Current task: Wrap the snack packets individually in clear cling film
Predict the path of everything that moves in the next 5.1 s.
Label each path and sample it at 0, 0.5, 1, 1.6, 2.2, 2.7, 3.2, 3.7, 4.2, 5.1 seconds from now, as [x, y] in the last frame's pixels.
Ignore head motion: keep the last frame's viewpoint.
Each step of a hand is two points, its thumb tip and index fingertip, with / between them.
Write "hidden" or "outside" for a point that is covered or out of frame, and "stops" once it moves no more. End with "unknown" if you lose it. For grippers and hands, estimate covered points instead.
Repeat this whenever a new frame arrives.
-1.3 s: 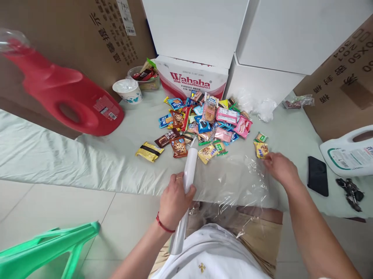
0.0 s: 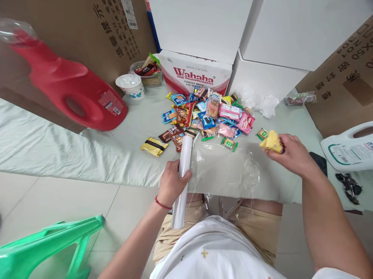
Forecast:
cling film roll: [182, 182] [176, 180] [170, 178] [167, 181] [112, 188] [118, 164] [119, 162] stops
yellow snack packets: [272, 143] [225, 165] [226, 166] [237, 166] stops
clear cling film sheet: [224, 174] [217, 174] [217, 177] [217, 175] [224, 174] [227, 175] [227, 176] [226, 175] [230, 178] [229, 179]
left hand: [187, 170]/[183, 165] [182, 169]/[177, 166] [178, 167]/[165, 159] [175, 165]/[169, 167] [125, 173]/[118, 177] [126, 144]/[125, 153] unknown
right hand: [263, 152]/[267, 143] [227, 173]/[222, 155] [227, 172]/[222, 156] [203, 168]/[204, 152] [205, 167]/[206, 154] [206, 163]/[207, 150] [251, 146]/[248, 136] [237, 148]/[239, 149] [249, 156]/[245, 158] [252, 172]/[248, 177]

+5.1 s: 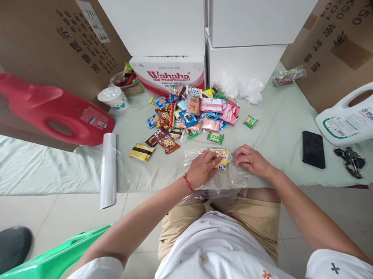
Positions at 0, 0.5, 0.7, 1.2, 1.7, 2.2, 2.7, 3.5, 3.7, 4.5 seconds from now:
yellow snack packets: [221, 159] [223, 157] [222, 157] [216, 159] [222, 159] [223, 158] [223, 159] [205, 162] [206, 162] [212, 155]
clear cling film sheet: [217, 172] [218, 175] [218, 172] [205, 163] [212, 160] [217, 159] [214, 159] [200, 167] [204, 163] [211, 155]
left hand: [218, 168]/[223, 159] [221, 167]/[224, 161] [214, 165]/[224, 164] [191, 153]/[196, 149] [222, 165]/[226, 153] [219, 164]/[224, 153] [220, 165]/[224, 154] [194, 165]/[190, 165] [201, 162]/[192, 164] [211, 156]/[209, 139]
right hand: [239, 161]/[235, 167] [234, 191]/[223, 189] [233, 166]/[227, 166] [220, 148]/[220, 149] [225, 147]/[225, 148] [232, 149]/[235, 152] [227, 150]/[230, 152] [207, 167]/[204, 155] [209, 169]/[205, 153] [216, 157]/[207, 151]

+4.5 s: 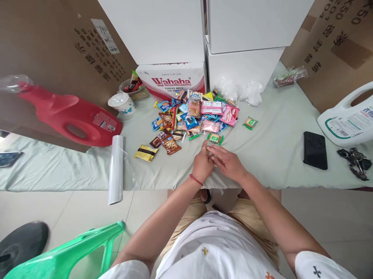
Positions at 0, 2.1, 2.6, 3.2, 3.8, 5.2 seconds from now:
cling film roll: [117, 169] [115, 170] [147, 190] [179, 182] [186, 178] hidden
clear cling film sheet: hidden hidden hidden [197, 169] [200, 168] [224, 163]
left hand: [211, 157]/[209, 140] [128, 162]/[115, 168] [160, 181]/[148, 185] [188, 173]/[181, 176] [187, 175]/[193, 170] unknown
right hand: [214, 158]/[206, 152] [231, 140]/[232, 140] [167, 162]/[163, 168] [203, 151]/[203, 158] [186, 153]/[189, 155] [259, 141]/[260, 147]

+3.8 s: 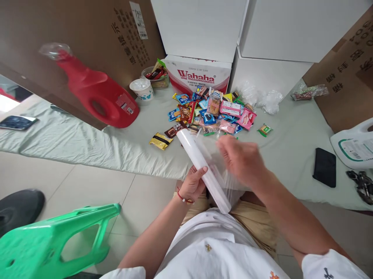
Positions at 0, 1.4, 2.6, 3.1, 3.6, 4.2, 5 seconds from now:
cling film roll: [203, 170] hidden [188, 178] [148, 175] [127, 152] stops
clear cling film sheet: [221, 163] [234, 164] [239, 170] [243, 169] [242, 168] [241, 168] [246, 172]
right hand: [219, 146]/[218, 149] [273, 148]/[273, 154] [216, 155]/[217, 143] [219, 155]/[218, 144] [219, 155]/[218, 143] [216, 153]/[216, 140] [232, 175]/[223, 172]

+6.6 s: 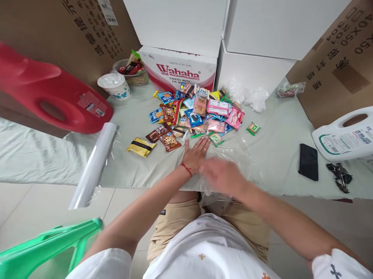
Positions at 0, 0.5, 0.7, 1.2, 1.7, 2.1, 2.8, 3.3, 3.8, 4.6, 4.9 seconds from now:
pink snack packets: [235, 118] [246, 117] [225, 115] [237, 134] [222, 162] stops
clear cling film sheet: [230, 172] [229, 173] [229, 173] [229, 173] [229, 173] [227, 172] [228, 177] [228, 175] [225, 169] [229, 161] [229, 161]
left hand: [215, 158]/[212, 141] [216, 162]/[212, 144] [215, 161]/[212, 143] [211, 155]/[213, 143] [202, 154]/[204, 142] [203, 152]/[203, 142] [200, 168]/[209, 163] [222, 170]/[224, 169] [209, 175]/[224, 169] [211, 156]/[221, 150] [212, 158]/[225, 153]
right hand: [204, 169]/[201, 168] [238, 120]/[245, 109] [230, 123]/[228, 104] [241, 144]/[232, 125] [227, 145]/[225, 130] [230, 141]/[229, 142] [247, 171]/[236, 170] [240, 197]/[231, 195] [232, 155]/[230, 156] [244, 145]/[243, 146] [239, 156]/[239, 156]

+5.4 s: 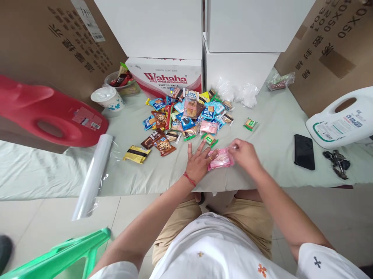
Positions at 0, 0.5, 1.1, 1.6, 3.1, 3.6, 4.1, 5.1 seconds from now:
cling film roll: [93, 176] [93, 176] [93, 176] [93, 176] [93, 176] [93, 176] [114, 180] [187, 181]
pink snack packets: [220, 159] [210, 160] [216, 157] [213, 156] hidden [267, 81] stops
clear cling film sheet: [221, 159] [210, 160] [214, 157] [213, 156] hidden [267, 81] stops
left hand: [209, 159]/[221, 153] [198, 161]/[197, 159] [206, 154]/[207, 150] [215, 171]/[217, 153] unknown
right hand: [228, 151]/[229, 152] [208, 168]/[208, 155] [210, 171]/[208, 155] [217, 168]/[211, 152] unknown

